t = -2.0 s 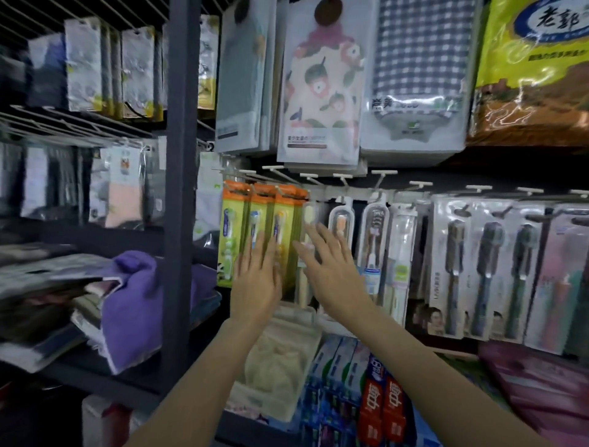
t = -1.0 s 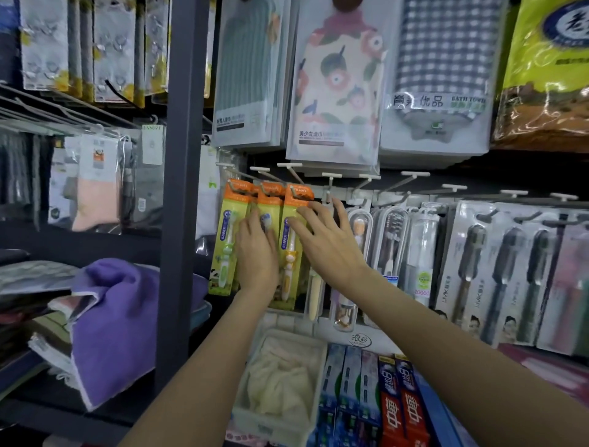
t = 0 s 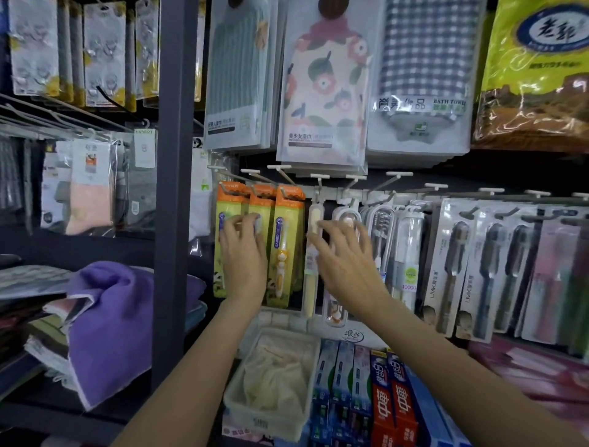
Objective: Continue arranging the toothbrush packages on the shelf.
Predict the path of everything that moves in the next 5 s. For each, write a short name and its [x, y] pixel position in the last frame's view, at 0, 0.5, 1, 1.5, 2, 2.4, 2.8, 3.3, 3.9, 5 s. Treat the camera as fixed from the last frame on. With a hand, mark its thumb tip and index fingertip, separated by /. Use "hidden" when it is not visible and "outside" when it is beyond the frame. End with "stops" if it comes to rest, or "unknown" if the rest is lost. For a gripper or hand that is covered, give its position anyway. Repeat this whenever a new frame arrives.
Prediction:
left hand: [257, 234]/[257, 215] [307, 301]/[317, 275] [313, 268]/[321, 241] [303, 264]/[314, 250] [316, 278]/[326, 236] [306, 285]/[301, 239] [307, 289]/[303, 241] [322, 308]/[334, 266] [384, 292]/[377, 252] [388, 274]/[362, 254]
right hand: [325, 261]/[316, 234] [406, 295]/[414, 272] [404, 280]/[416, 255] [400, 274]/[410, 251] [359, 271]/[364, 247] [328, 282]/[345, 268] [336, 286]/[346, 283] [390, 279]/[399, 264] [395, 295]/[410, 278] [392, 296]/[408, 286]

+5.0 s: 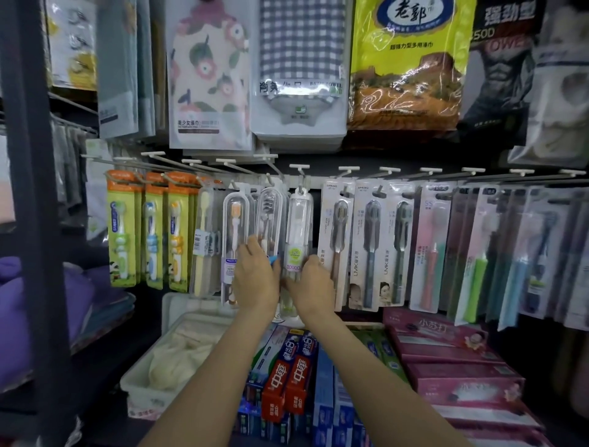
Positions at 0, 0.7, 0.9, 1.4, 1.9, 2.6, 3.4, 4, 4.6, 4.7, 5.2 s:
white pack with dark green toothbrush: [400, 244] [400, 244] [400, 244] [399, 241] [395, 243] [393, 247] [398, 243] [392, 244] [394, 252] [394, 254] [382, 230]
left hand: [276, 255]/[254, 237] [278, 288]/[261, 265] [323, 263]/[314, 235] [342, 261]/[323, 218] [361, 286]/[381, 251] [355, 283]/[375, 247] [359, 277]/[377, 241] [364, 256]/[381, 217] [363, 256]/[377, 219] [372, 260]/[380, 223] [377, 265]/[362, 218]
right hand: [283, 275]/[301, 265] [332, 267]/[341, 260] [365, 253]/[386, 235] [370, 264]/[380, 244] [398, 266]/[409, 260] [390, 267]/[395, 259] [398, 259]/[415, 225] [395, 222]/[420, 189] [399, 221]/[418, 190] [398, 226]/[408, 206] [411, 263]/[409, 255]

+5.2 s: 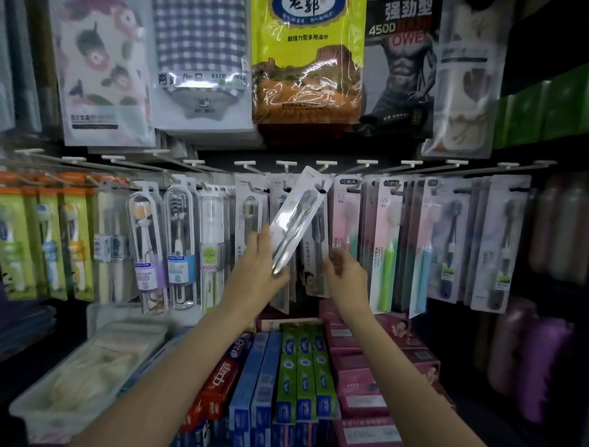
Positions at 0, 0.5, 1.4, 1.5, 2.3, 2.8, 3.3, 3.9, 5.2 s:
white pack with dark green toothbrush: [293, 226] [292, 221] [301, 231] [302, 235] [322, 242] [319, 243] stops
left hand: [287, 261]/[270, 214] [276, 265]/[264, 221] [301, 264]/[272, 221] [305, 265]/[273, 223] [288, 226]/[272, 198] [286, 210]/[281, 184] [291, 213]/[280, 182] [254, 223]/[232, 198] [302, 266]/[320, 249]
right hand: [325, 258]/[326, 249] [309, 255]/[318, 243] [307, 252]/[317, 235] [306, 257]/[313, 239] [312, 209]/[343, 182] [313, 205]/[335, 177] [312, 210]/[333, 188] [307, 222]/[331, 199] [332, 246]/[348, 239]

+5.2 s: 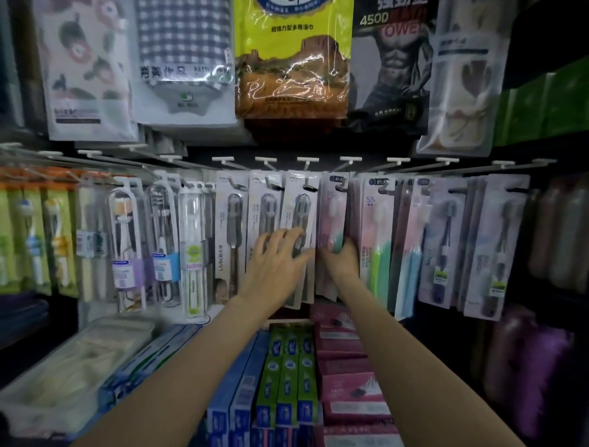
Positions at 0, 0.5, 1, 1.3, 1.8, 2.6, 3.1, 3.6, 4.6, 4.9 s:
pastel pack with pink toothbrush: [331, 235] [336, 249] [333, 247] [340, 243] [337, 244] [337, 240] [332, 239] [335, 240] stops
left hand: [286, 266]/[305, 250] [287, 279]/[308, 247] [303, 287]/[321, 256] [317, 290]/[336, 255] [332, 254]/[346, 222] [344, 260]/[355, 224] [334, 256]/[348, 230] [339, 265]/[351, 224] [330, 283]/[338, 251] [367, 275]/[387, 242]
right hand: [319, 247]/[338, 239] [310, 255]/[336, 246] [327, 301]/[345, 287] [378, 249]/[390, 229] [366, 237]/[388, 225] [365, 227]/[395, 211] [374, 225]/[394, 207] [374, 225]/[396, 207] [416, 233]/[421, 208] [405, 238]/[443, 214]

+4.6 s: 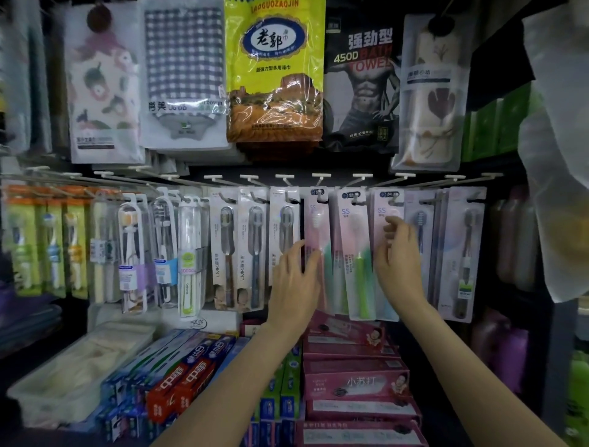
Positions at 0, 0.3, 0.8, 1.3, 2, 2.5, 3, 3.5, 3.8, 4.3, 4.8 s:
lilac pack with dark blue toothbrush: [420, 247] [420, 247] [420, 247] [420, 247] [420, 247] [421, 248] [413, 244] [418, 249] [431, 256] [433, 257] [426, 250]
pastel pack with light blue toothbrush: [387, 253] [383, 254] [387, 253] [392, 254] [399, 257] [411, 245] stops
left hand: [309, 286]/[315, 256] [342, 278]/[358, 248] [347, 259]/[366, 229] [338, 277]/[358, 238] [351, 269]/[361, 227] [376, 288]/[398, 258] [361, 277]/[379, 261] [361, 277]/[382, 256] [370, 285]/[392, 259] [386, 291]/[396, 264] [412, 257]/[402, 270]
right hand: [382, 239]/[387, 217] [376, 244]/[411, 223] [368, 241]/[407, 217] [367, 240]/[398, 222] [363, 258]/[398, 234] [411, 257]/[432, 245] [385, 255]/[412, 249] [392, 259]/[422, 258] [402, 264]/[444, 252] [401, 290]/[444, 270] [391, 302]/[439, 275]

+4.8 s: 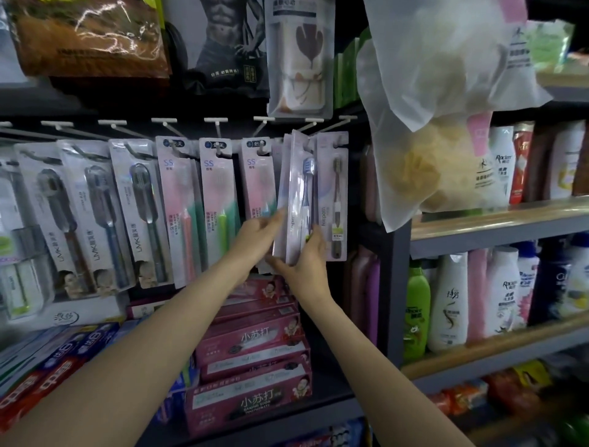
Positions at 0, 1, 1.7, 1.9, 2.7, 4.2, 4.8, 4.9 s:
lilac pack with dark blue toothbrush: [300, 200] [274, 195] [273, 196] [278, 198] [302, 205] stops
pastel pack with light blue toothbrush: [260, 202] [260, 202] [260, 202] [260, 202] [260, 202] [260, 202] [244, 202] [243, 203]
left hand: [284, 208]/[281, 222] [251, 208]/[242, 214] [251, 209]/[243, 213] [256, 214]/[246, 220] [295, 229]/[288, 231] [253, 192]/[257, 168] [227, 212]/[192, 167] [225, 212]/[192, 167]
right hand: [268, 255]/[314, 222] [276, 228]/[292, 220] [273, 230]/[298, 224] [276, 234]/[300, 228] [315, 206]/[358, 180] [298, 197]/[316, 166] [250, 210]/[283, 182] [249, 211]/[277, 185]

